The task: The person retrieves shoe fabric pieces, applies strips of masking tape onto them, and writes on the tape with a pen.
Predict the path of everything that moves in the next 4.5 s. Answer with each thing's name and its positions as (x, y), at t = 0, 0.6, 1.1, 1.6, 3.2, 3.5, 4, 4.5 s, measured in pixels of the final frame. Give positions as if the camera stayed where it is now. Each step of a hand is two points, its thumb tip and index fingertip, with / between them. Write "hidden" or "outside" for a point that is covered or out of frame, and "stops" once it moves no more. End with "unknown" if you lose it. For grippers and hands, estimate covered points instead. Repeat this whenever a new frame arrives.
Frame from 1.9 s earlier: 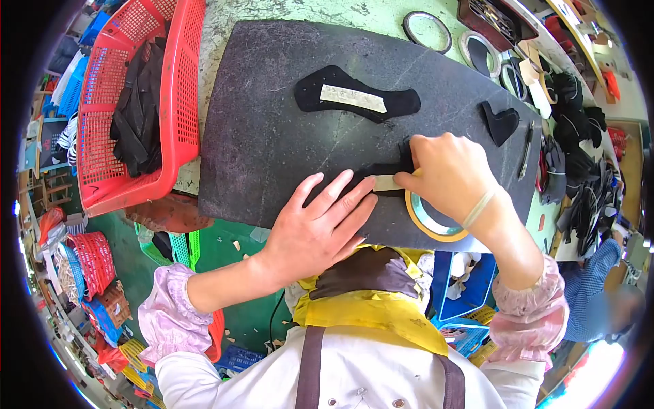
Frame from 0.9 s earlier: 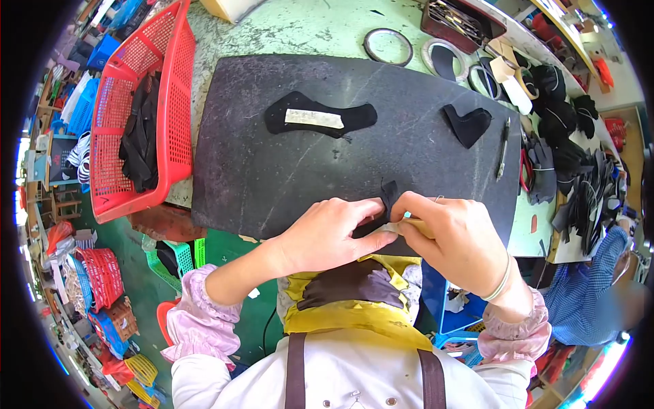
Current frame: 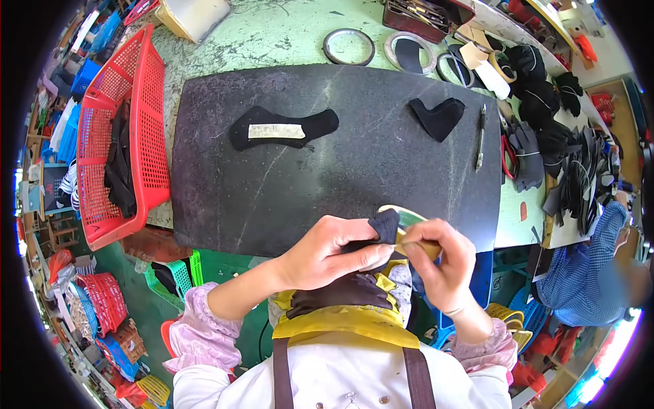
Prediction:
roll of masking tape: (409, 229) (534, 123) (514, 117) (507, 115) stops
black L-shaped fabric piece: (376, 231) (330, 192) stops
pen: (481, 137) (481, 137) (481, 137) (400, 203) (353, 219) (360, 211) stops
left hand: (383, 256)/(385, 255) (330, 208)/(319, 208) (321, 250)/(326, 210) (308, 250)/(314, 211) unknown
right hand: (404, 252)/(405, 242) (528, 134)/(533, 122) (482, 137)/(485, 114) (385, 198)/(385, 181) (320, 202)/(322, 213) (322, 196)/(325, 208) stops

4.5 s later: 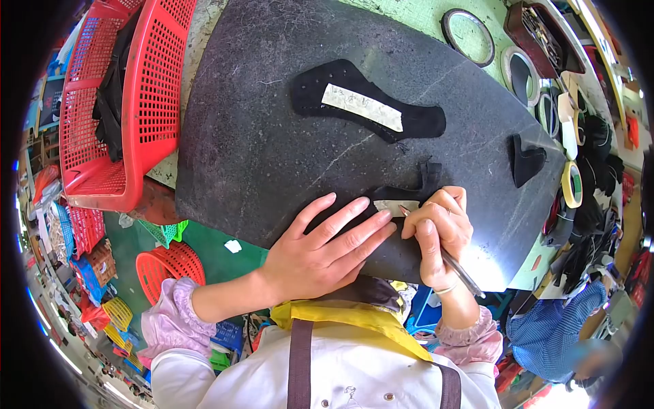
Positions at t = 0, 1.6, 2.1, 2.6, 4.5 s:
pen: (443, 254) (443, 253) (441, 254) (474, 253) (438, 261)
right hand: (411, 224)/(406, 235) (412, 224)/(406, 238) (411, 222)/(405, 238) (450, 230)/(437, 243) (408, 229)/(399, 241)

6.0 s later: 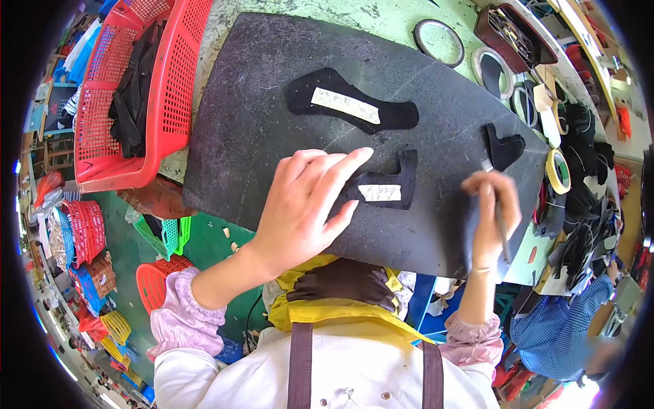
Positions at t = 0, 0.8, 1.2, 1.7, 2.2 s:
pen: (499, 213) (507, 212) (444, 234) (450, 213) (443, 130)
left hand: (342, 203)/(366, 154) (344, 196)/(370, 149) (361, 203)/(384, 156) (347, 187)/(362, 159) (336, 150)/(345, 139)
right hand: (481, 185)/(468, 185) (493, 184)/(477, 186) (417, 210)/(410, 220) (426, 187)/(411, 201) (416, 95)/(402, 116)

